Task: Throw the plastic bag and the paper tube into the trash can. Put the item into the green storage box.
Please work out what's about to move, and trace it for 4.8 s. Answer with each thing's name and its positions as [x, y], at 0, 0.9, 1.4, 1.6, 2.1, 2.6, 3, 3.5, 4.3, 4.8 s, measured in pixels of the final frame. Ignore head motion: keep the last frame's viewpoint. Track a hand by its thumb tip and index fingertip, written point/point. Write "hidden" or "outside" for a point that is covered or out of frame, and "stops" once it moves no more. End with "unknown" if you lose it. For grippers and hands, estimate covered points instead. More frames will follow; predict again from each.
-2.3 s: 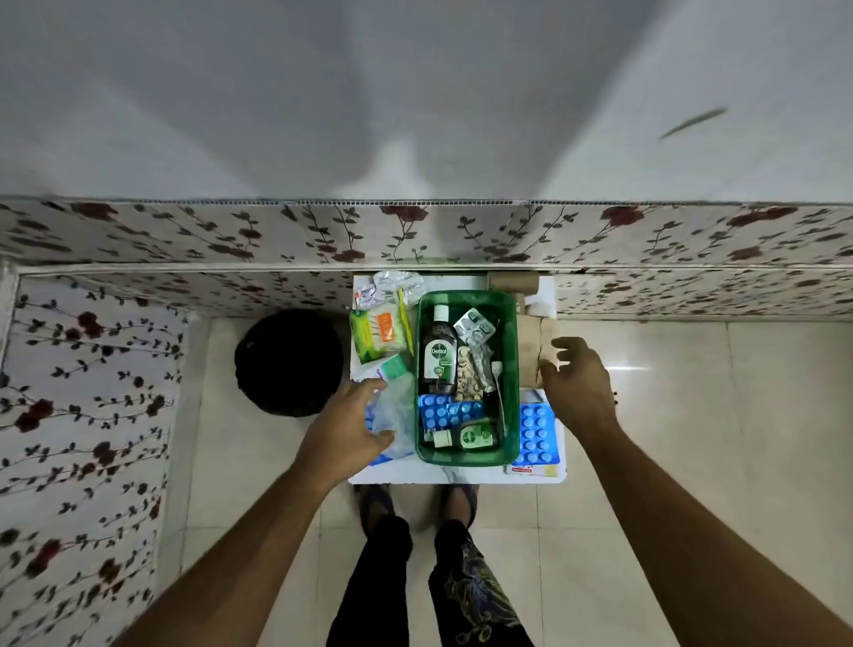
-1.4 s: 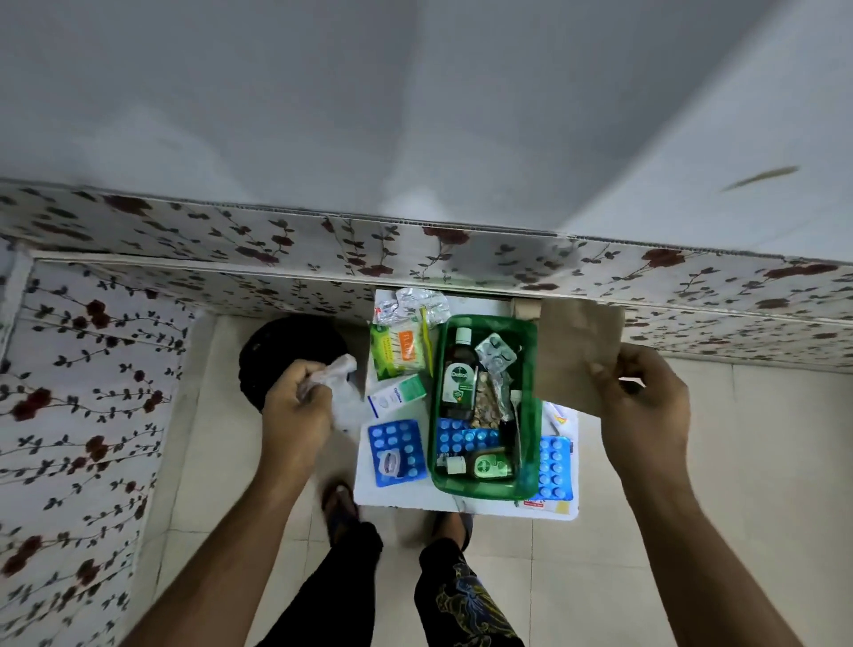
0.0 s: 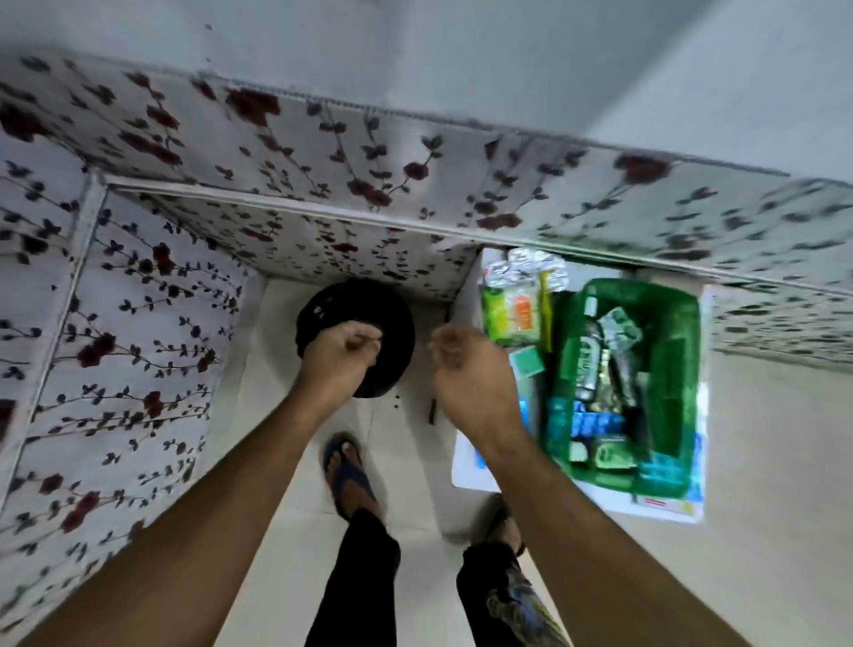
white and green medicine carton: [526, 367] [520, 365] [671, 319] [667, 328] stops
white gauze roll: hidden [708, 337] [772, 346] [783, 350] [767, 335] [637, 322] [646, 337] stops
green cotton swab packet: [516, 313] [516, 313] [516, 313] [516, 313] [516, 313] [516, 313] [522, 314] [513, 315] [631, 435] [650, 438]
brown bandage roll: hidden hidden [708, 328] [708, 328] hidden hidden hidden hidden [788, 386] [733, 382]
left hand: [382, 344]/[389, 338] [519, 393]/[503, 365] [693, 345]/[657, 341] [680, 355]/[668, 341] [665, 322]/[669, 302] [530, 326]/[546, 320] [518, 330]/[515, 301] [519, 345]/[511, 289] [629, 439]/[650, 391] [641, 404]/[654, 374]
right hand: [448, 345]/[443, 336] [703, 357]/[714, 353] [774, 359]/[776, 355] [782, 362]/[782, 356] [769, 350]/[767, 342] [638, 357]/[635, 337] [744, 325]/[739, 314] [685, 311]/[680, 330] [811, 367]/[794, 373] [740, 371]/[726, 367]

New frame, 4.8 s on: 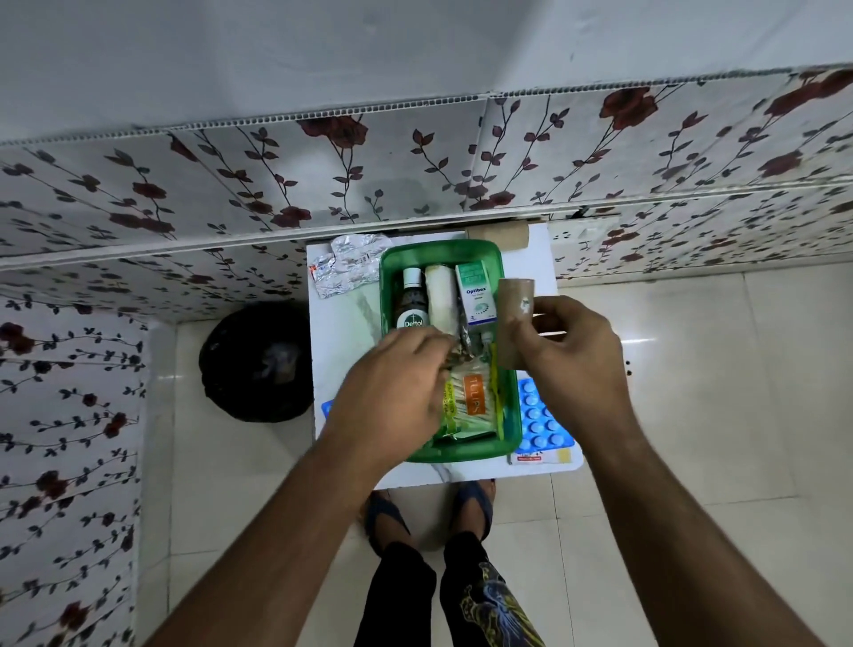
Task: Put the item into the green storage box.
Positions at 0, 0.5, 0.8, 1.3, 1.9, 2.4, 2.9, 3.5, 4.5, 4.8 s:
brown bandage roll: [514, 321] [395, 301] stops
brown bandage roll: [497, 235] [497, 235] [497, 235] [491, 230] [544, 273] [510, 287] [426, 299] stops
small petroleum jelly jar: [349, 438] [349, 438] [349, 438] [354, 434] [417, 401] [414, 412] [411, 423] stops
blue pill blister pack: [328, 408] [328, 408] [328, 408] [328, 408] [328, 408] [328, 408] [328, 408] [360, 423] [477, 406] [477, 409]
white ointment tube: [532, 344] [532, 344] [532, 344] [532, 344] [532, 344] [532, 344] [532, 344] [532, 344] [565, 310] [539, 314]
left hand: [428, 368]/[440, 334] [313, 354]/[326, 336] [343, 409]/[345, 377] [361, 448]/[365, 409] [414, 419]/[411, 389] [399, 419]/[404, 413] [331, 362]/[342, 357] [373, 461]/[345, 383] [465, 426]/[467, 352] [462, 407]/[462, 349]
right hand: [506, 310]/[505, 308] [396, 280]/[412, 310] [465, 293]/[466, 286] [513, 249]/[497, 219] [543, 283]/[555, 273] [504, 304]/[514, 289] [430, 286]/[441, 290] [547, 319]/[549, 303] [561, 314]/[572, 309] [526, 307]/[537, 303]

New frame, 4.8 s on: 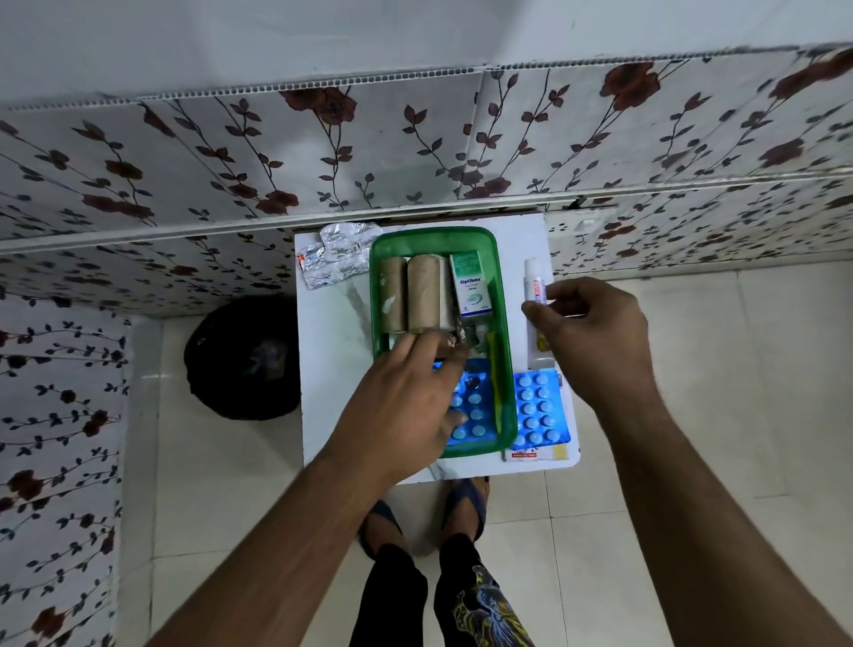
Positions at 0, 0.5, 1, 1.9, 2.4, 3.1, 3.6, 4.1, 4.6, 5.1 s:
white ointment tube: [537, 304] [449, 263] [448, 290] [448, 290] hidden hidden hidden hidden hidden hidden
silver foil pill strip: [337, 253] [337, 253] [343, 246] [371, 310] [453, 286] [470, 300] stops
blue pill blister pack: [540, 408] [540, 408] [535, 399] [559, 389] [571, 363] [570, 365] [444, 383] [401, 401] [427, 392] [427, 392]
Hansaplast plaster packet: [536, 454] [536, 454] [536, 454] [536, 454] [536, 454] [536, 454] [536, 454] [536, 454] [536, 454] [610, 410]
left hand: [456, 401]/[457, 340] [334, 333]/[355, 317] [357, 268]/[318, 243] [338, 320]/[338, 305] [440, 295]/[422, 279] [456, 294]/[445, 288] [329, 317]/[339, 329] [330, 330]/[338, 344] [398, 322]/[406, 333] [578, 328]/[593, 302]
right hand: [524, 296]/[535, 293] [457, 266]/[466, 281] [539, 402]/[545, 354] [582, 388]/[583, 376] [603, 357]/[609, 347] [605, 354]/[607, 342] [461, 355]/[451, 341] [437, 405]/[415, 353] [548, 401]/[584, 377] [593, 400]/[614, 399]

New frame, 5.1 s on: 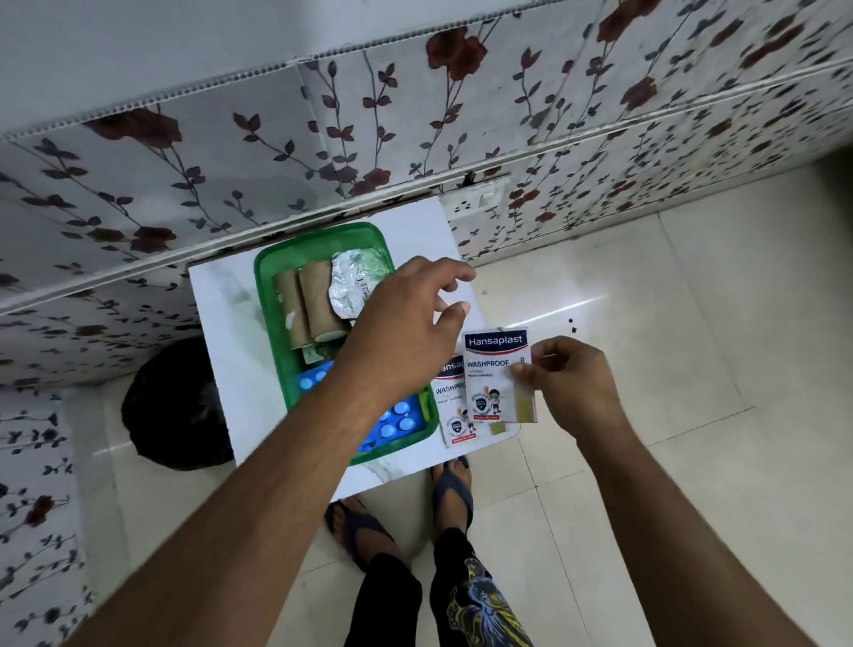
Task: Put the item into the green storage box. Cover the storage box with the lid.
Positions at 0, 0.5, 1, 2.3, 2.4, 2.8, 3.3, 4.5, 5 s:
Hansaplast plaster packet: [498, 376] [301, 296] [311, 299] [303, 298] [303, 298] [303, 298] [303, 298] hidden hidden
Hansaplast plaster packet: [456, 402] [456, 402] [467, 395] [338, 394] [339, 394] [346, 392] [346, 392] hidden hidden
green storage box: [346, 343] [346, 343] [346, 343] [346, 343] [346, 343] [359, 343] [403, 318] [349, 352] [349, 352]
green lid with yellow label: hidden hidden hidden hidden hidden hidden [325, 358] [328, 352] [344, 354]
left hand: [466, 302]/[477, 273] [297, 283]/[284, 232] [335, 323]/[306, 275] [227, 381]/[229, 354] [230, 381]/[232, 355] [283, 386]/[302, 377] [305, 372]/[300, 385] [289, 339]/[256, 315] [272, 295]/[253, 280]
right hand: [515, 368]/[532, 362] [486, 329]/[496, 314] [476, 390]/[497, 363] [341, 396]/[345, 353] [338, 398]/[342, 355] [413, 358]/[419, 337] [478, 337]/[469, 337] [399, 350]/[412, 315] [393, 311]/[413, 280]

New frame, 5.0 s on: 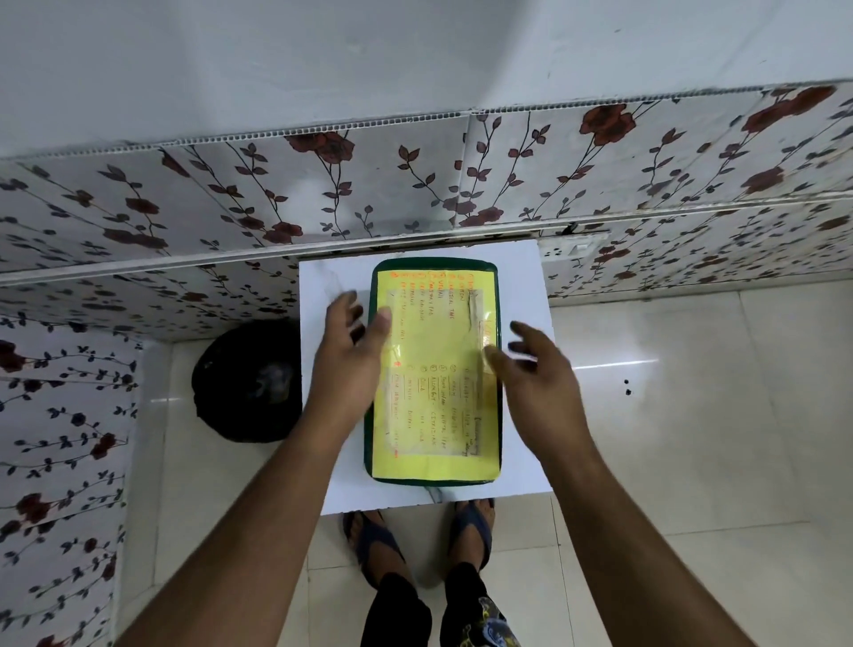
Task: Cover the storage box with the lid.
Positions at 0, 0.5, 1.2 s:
left hand: [386, 306]/[365, 288] [383, 242]/[403, 266] [370, 248]/[381, 260]
right hand: [490, 343]/[509, 317] [488, 251]/[473, 279] [491, 268]/[483, 275]

